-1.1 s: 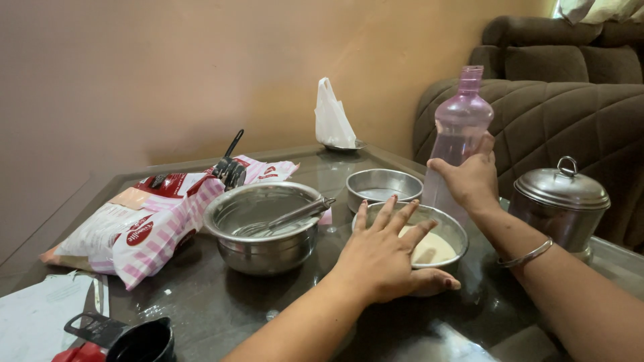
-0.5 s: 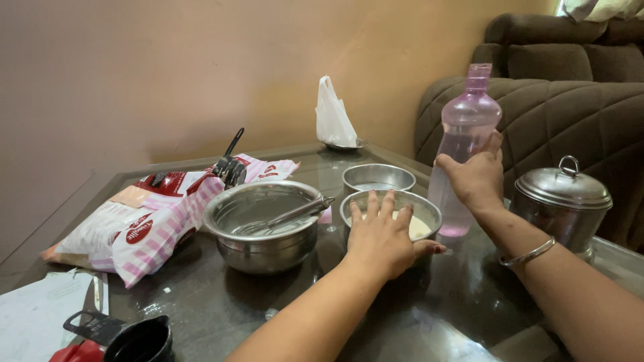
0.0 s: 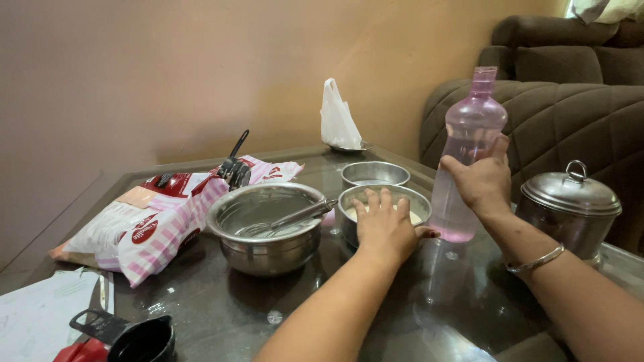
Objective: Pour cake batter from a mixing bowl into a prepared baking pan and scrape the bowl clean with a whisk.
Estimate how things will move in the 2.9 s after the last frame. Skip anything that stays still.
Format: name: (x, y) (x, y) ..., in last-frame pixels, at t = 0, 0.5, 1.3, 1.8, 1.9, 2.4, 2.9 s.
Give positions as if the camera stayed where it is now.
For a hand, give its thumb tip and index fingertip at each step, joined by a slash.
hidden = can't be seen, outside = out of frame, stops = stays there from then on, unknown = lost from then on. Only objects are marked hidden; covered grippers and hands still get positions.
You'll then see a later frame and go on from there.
round metal baking pan with batter: (384, 214) (377, 213) (365, 234) stops
pink plastic water bottle: (470, 156) (463, 158) (424, 198) stops
steel mixing bowl with whisk: (268, 229) (268, 229) (268, 229) (271, 227) (277, 225) (278, 221) (278, 219)
left hand: (436, 233)/(400, 197) (409, 234)/(386, 191) (353, 218)/(347, 180) (293, 248)/(299, 196) (279, 253)/(288, 199) (277, 262)/(243, 195) (266, 248)/(232, 192)
right hand: (444, 160)/(491, 144) (444, 152)/(520, 112) (357, 220)/(342, 175) (323, 253)/(316, 197) (323, 249)/(314, 198) (305, 259)/(271, 233) (297, 252)/(262, 235)

